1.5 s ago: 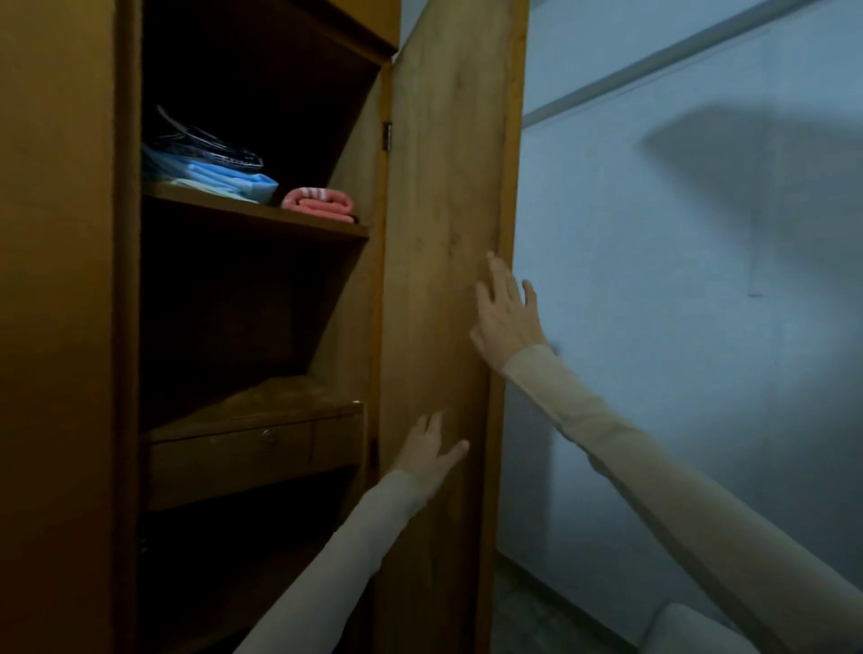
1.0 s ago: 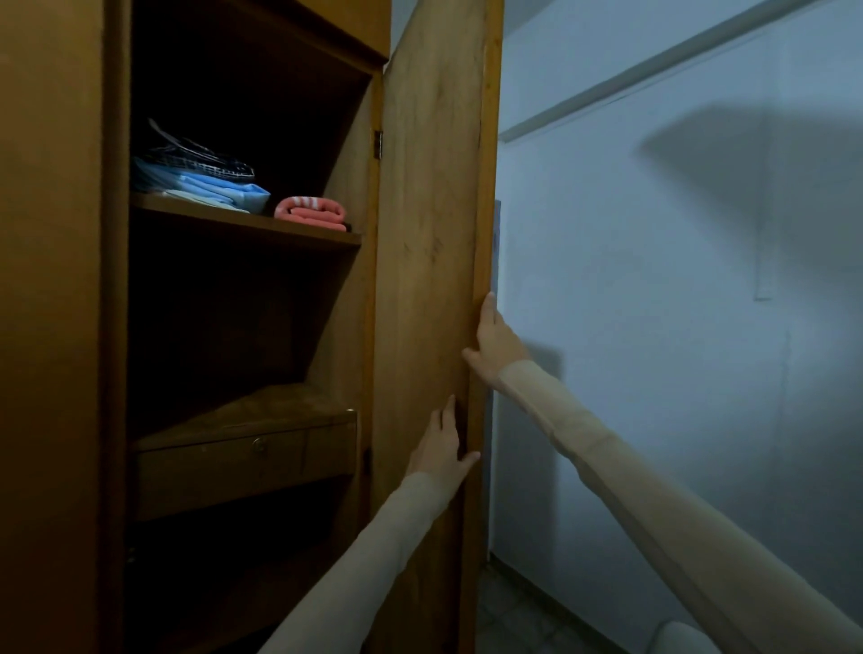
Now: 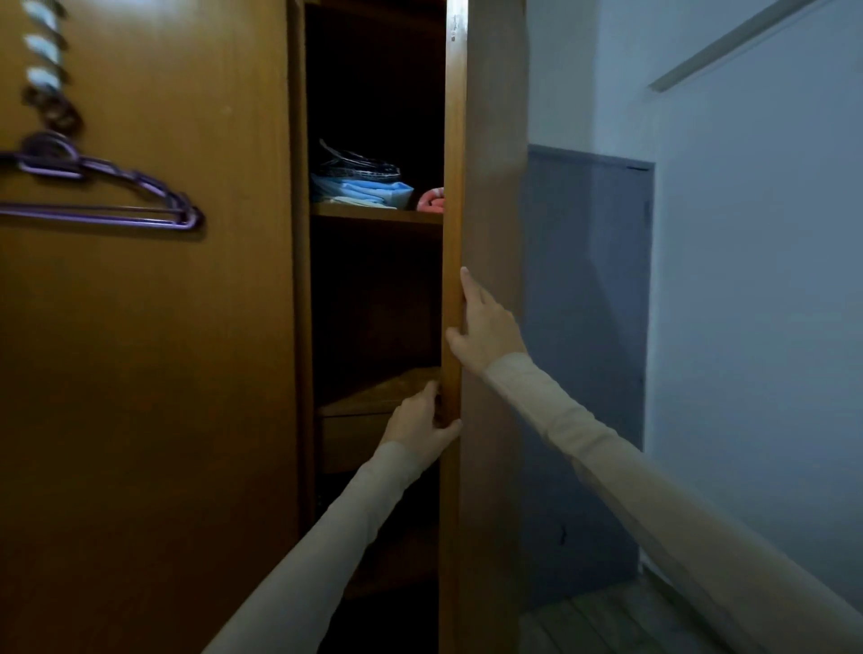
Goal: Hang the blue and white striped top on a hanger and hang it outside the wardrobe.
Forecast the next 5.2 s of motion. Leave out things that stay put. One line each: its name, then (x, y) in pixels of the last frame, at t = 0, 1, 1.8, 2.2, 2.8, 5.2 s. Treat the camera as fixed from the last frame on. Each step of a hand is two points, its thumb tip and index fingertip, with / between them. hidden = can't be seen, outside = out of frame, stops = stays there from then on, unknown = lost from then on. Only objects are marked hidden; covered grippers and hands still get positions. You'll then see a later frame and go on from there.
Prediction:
wooden wardrobe door: (483, 317) (398, 320) (406, 304) (415, 303) (493, 650) (493, 650)
left hand: (463, 412)/(449, 382) (310, 338)/(321, 315) (317, 324)/(310, 298) (315, 329)/(309, 297) (195, 322)/(184, 284) unknown
right hand: (445, 323)/(462, 262) (346, 324)/(349, 289) (335, 320)/(347, 293) (334, 320)/(344, 289) (227, 307)/(227, 274) unknown

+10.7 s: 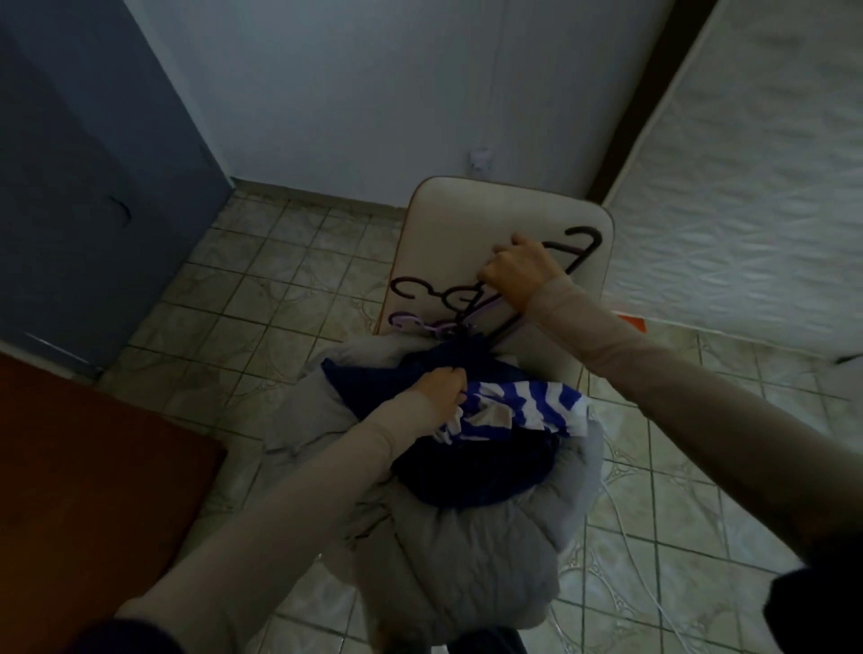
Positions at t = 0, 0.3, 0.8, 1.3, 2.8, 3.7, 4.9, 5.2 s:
dark purple plastic hanger: (477, 297) (489, 268) (518, 236) (527, 111) outside outside outside outside
blue and white striped top: (510, 410) (501, 403) (486, 384) (474, 312) (255, 122) (247, 262) (163, 147) (135, 121)
left hand: (461, 390)/(458, 388) (458, 371)/(459, 373) (460, 320)/(460, 327) (426, 164)/(437, 173) outside outside outside outside
right hand: (500, 267)/(488, 270) (523, 224)/(510, 233) (558, 232)/(554, 199) (605, 109)/(610, 80) outside outside outside outside

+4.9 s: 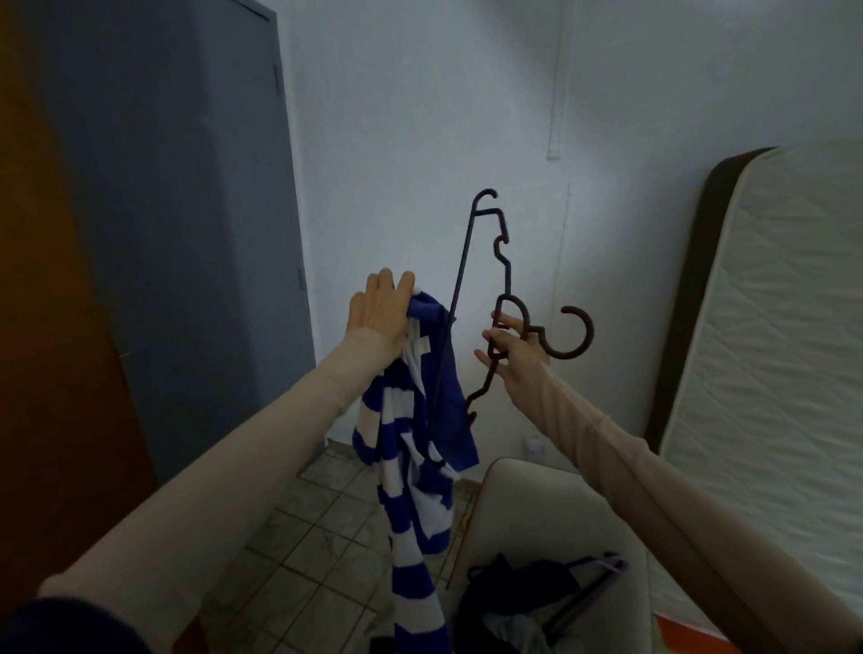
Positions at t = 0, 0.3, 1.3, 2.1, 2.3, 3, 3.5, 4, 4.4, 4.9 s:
dark purple plastic hanger: (500, 326) (506, 321) (511, 346) (474, 371) (472, 372) (461, 374) (442, 394) (444, 388) (456, 376) (456, 384)
blue and white striped top: (411, 438) (410, 430) (442, 405) (408, 414) (411, 407) (405, 423) (394, 459) (435, 503) (447, 478) (437, 495)
left hand: (395, 317)/(405, 283) (397, 290)/(398, 289) (402, 267)/(413, 272) (427, 261)/(436, 273) (396, 251)/(409, 255) (375, 236)/(393, 235) (298, 325)/(296, 330) (382, 347)/(387, 348) (429, 405)/(420, 358) (421, 372)/(426, 374)
right hand: (487, 335)/(488, 319) (496, 328)/(498, 315) (501, 352)/(497, 338) (456, 377)/(457, 361) (460, 373)/(458, 358) (443, 379)/(447, 366) (445, 410)/(440, 398) (445, 390)/(439, 380) (459, 383)/(457, 357) (476, 400)/(477, 366)

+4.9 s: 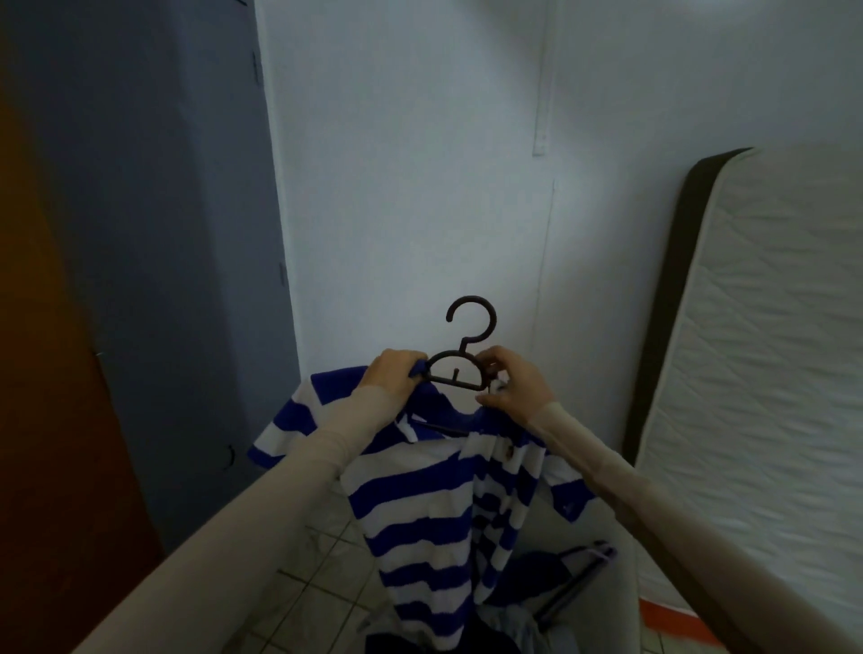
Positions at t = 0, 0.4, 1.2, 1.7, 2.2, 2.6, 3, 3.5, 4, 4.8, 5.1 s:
dark purple plastic hanger: (454, 380) (453, 403) (431, 347) (467, 360) (499, 373) (539, 400) (543, 413) (535, 397) (530, 427) stops
blue and white striped top: (438, 492) (447, 510) (419, 481) (456, 476) (476, 494) (520, 513) (524, 521) (520, 511) (521, 534) stops
left hand: (419, 369)/(424, 371) (422, 408)/(430, 403) (399, 336)/(402, 349) (438, 353)/(445, 343) (450, 335)/(451, 334) (482, 415)/(493, 392) (491, 431)/(488, 424) (492, 422)/(492, 418) (498, 456)/(496, 455) (509, 476)/(510, 482) (513, 483)/(512, 486)
right hand: (476, 396)/(476, 362) (502, 409)/(495, 406) (501, 390)/(501, 382) (512, 372)/(513, 365) (547, 382)/(543, 385) (576, 407)/(569, 413) (567, 432)/(565, 437) (567, 426)/(567, 423) (557, 460)/(555, 456) (529, 485)/(536, 486) (536, 498)/(538, 490)

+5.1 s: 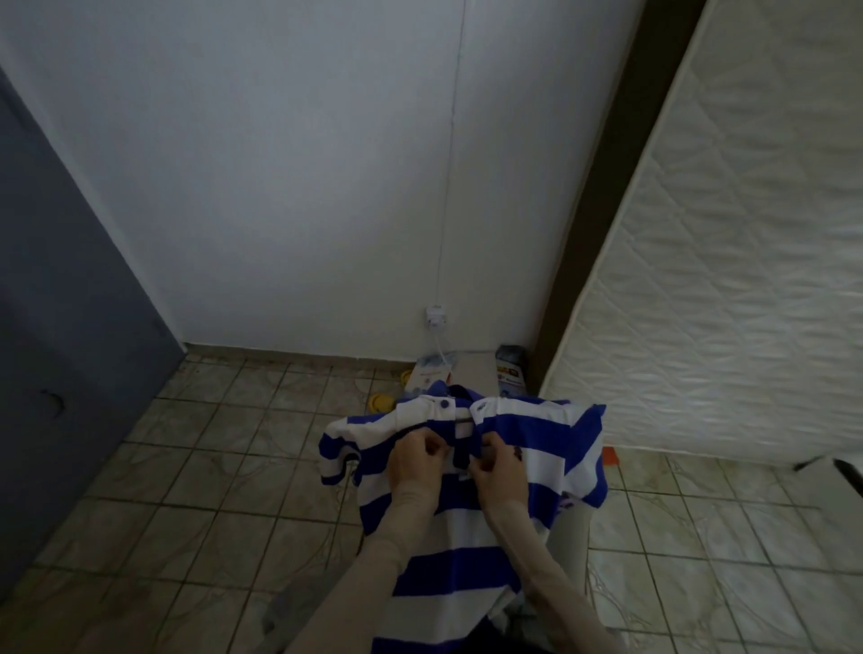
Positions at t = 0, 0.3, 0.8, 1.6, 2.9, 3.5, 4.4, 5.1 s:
left hand: (442, 441)/(441, 445) (451, 452)/(454, 453) (455, 463)/(456, 463) (452, 464)/(454, 462) (448, 477)/(447, 474) (436, 489)/(441, 482) (451, 430)/(455, 430) (458, 447)/(445, 435)
right hand: (475, 459)/(477, 444) (474, 463)/(474, 450) (471, 474)/(473, 461) (470, 474)/(466, 469) (463, 482)/(461, 483) (461, 431)/(476, 444) (473, 448)/(477, 454) (466, 447)/(472, 439)

